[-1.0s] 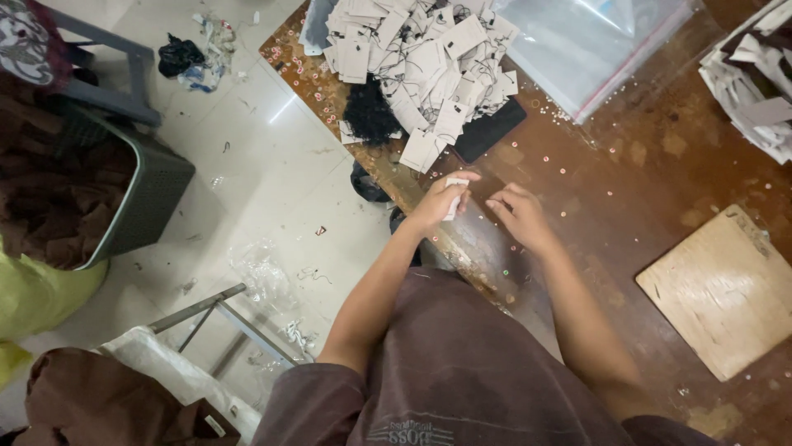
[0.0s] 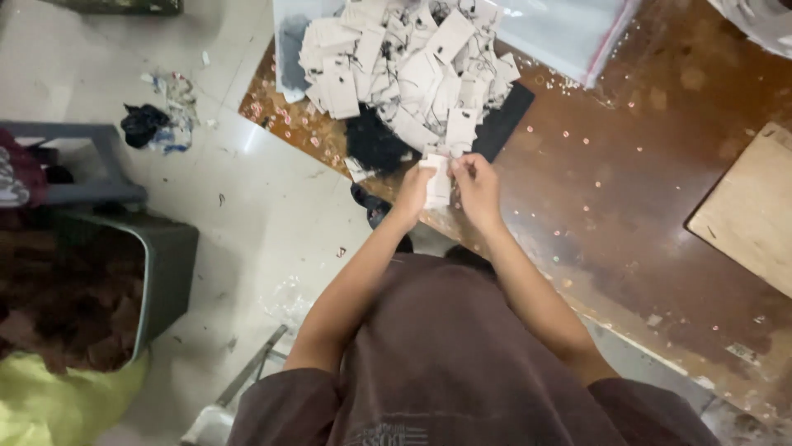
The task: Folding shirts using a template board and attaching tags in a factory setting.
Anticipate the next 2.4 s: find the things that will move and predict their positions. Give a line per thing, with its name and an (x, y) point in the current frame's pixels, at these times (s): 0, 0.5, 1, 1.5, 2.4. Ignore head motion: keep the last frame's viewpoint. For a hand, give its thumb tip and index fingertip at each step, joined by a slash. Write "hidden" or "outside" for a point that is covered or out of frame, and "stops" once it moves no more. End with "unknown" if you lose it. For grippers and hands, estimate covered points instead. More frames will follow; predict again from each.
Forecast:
small stack of white paper tags: (436, 181) (429, 158) (448, 155) (459, 156) (331, 171)
left hand: (447, 170)/(444, 166) (443, 155)/(437, 142) (460, 155)/(457, 143) (457, 160)/(465, 154) (333, 158)/(340, 154)
right hand: (457, 165)/(455, 169) (452, 143)/(450, 145) (472, 140)/(466, 145) (477, 149)/(466, 147) (377, 145)/(384, 130)

